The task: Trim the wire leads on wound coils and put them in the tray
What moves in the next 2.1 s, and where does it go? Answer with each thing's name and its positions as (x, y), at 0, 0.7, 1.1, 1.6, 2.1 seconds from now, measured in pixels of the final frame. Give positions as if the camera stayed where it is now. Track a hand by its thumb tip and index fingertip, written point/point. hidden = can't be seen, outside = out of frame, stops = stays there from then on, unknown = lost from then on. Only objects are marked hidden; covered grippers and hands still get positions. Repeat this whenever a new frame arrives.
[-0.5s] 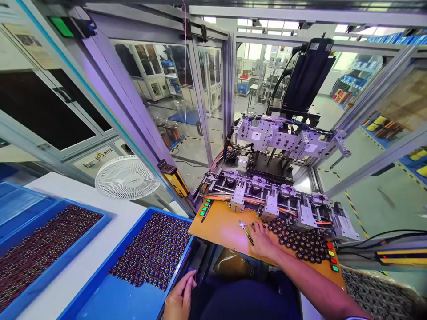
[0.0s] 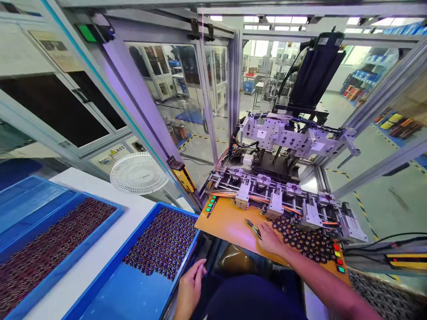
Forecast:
wire cutters with black and yellow handles: (254, 228) (229, 197) (229, 196) (228, 201) (251, 228)
right hand: (254, 237)/(254, 230) (242, 203)/(218, 187) (238, 201)/(216, 189) (235, 214)/(220, 210) (251, 233)/(250, 225)

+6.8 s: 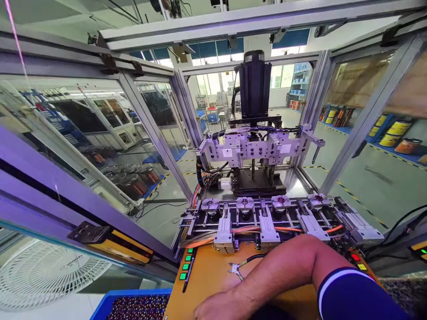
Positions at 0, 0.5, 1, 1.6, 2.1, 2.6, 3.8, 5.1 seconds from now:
thin copper wire: (193, 199) (201, 213) (201, 187) (201, 178) (201, 173) stops
left hand: (194, 287)/(189, 265) (196, 207)/(200, 204) (198, 183)/(199, 184) (200, 177)/(201, 176) (200, 173)/(201, 172) (199, 167)/(200, 167) stops

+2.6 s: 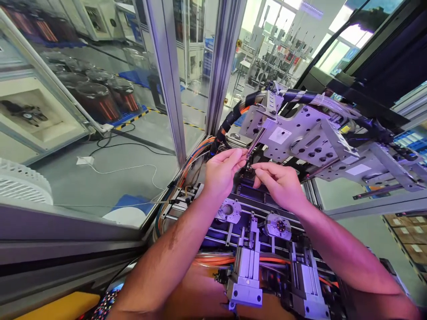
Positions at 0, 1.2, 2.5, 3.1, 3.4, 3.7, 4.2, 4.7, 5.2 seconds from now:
thin copper wire: (250, 160) (252, 166) (249, 167) (250, 167) (250, 165) (252, 155) (252, 153) (286, 179) (329, 242)
left hand: (245, 149)/(244, 149) (246, 150)/(245, 149) (245, 151)/(244, 151) (246, 150)/(245, 150) (242, 149)/(245, 151) (247, 148)/(250, 149) (250, 150)/(249, 150) (257, 136)/(260, 133) (273, 178)/(279, 159)
right hand: (257, 171)/(249, 173) (263, 187)/(256, 183) (258, 189)/(252, 183) (259, 189)/(253, 184) (260, 185)/(254, 180) (255, 165)/(254, 157) (257, 155)/(256, 160) (316, 191)/(317, 198) outside

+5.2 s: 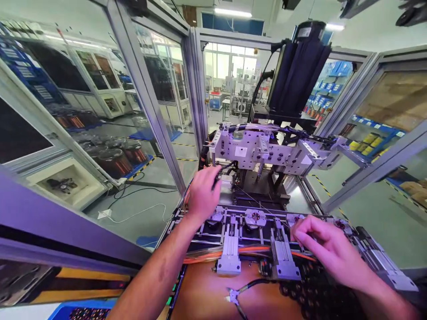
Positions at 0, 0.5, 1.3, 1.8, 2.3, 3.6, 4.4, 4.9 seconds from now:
thin copper wire: (257, 204) hidden hidden hidden (218, 180) (228, 203) (229, 201) (227, 194)
left hand: (222, 176)/(223, 164) (205, 212)/(207, 196) (200, 266)/(194, 242) (215, 179)/(215, 174) unknown
right hand: (294, 232)/(297, 242) outside (227, 313)/outside outside (218, 186)/(218, 187) (234, 207)/(238, 209) (227, 203)/(232, 205) (226, 204)/(229, 205)

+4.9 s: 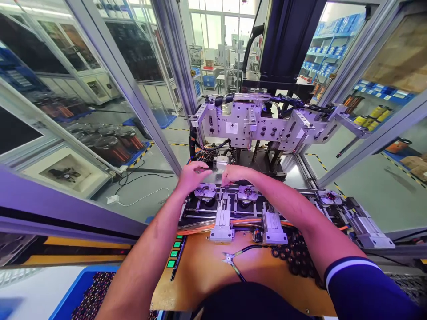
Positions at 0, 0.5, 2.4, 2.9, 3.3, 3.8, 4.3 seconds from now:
wire cutters with black and yellow handles: (235, 260) (235, 260) (235, 260) (240, 266) (250, 281) (296, 226) (267, 194)
left hand: (211, 170)/(208, 172) (173, 289)/(172, 270) (236, 305)/(233, 299) outside outside/(228, 319) (224, 285)/(221, 271) (221, 273)/(220, 264)
right hand: (217, 184)/(221, 185) (222, 185)/(224, 185) (270, 282)/(267, 284) (248, 292)/(242, 260) (256, 284)/(247, 289) (305, 247)/(292, 237) (256, 201)/(263, 201)

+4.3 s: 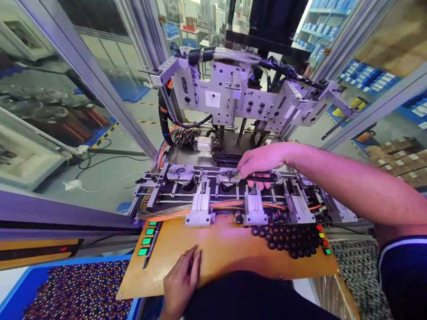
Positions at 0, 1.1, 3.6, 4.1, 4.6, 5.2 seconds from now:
wire cutters with black and yellow handles: (250, 176) (251, 177) (351, 180) (350, 179) (308, 215) (232, 244)
right hand: (237, 184)/(245, 183) (237, 180)/(247, 180) (335, 183)/(335, 184) (332, 185)/(336, 184) (340, 237)/(311, 218) (238, 244)/(229, 256)

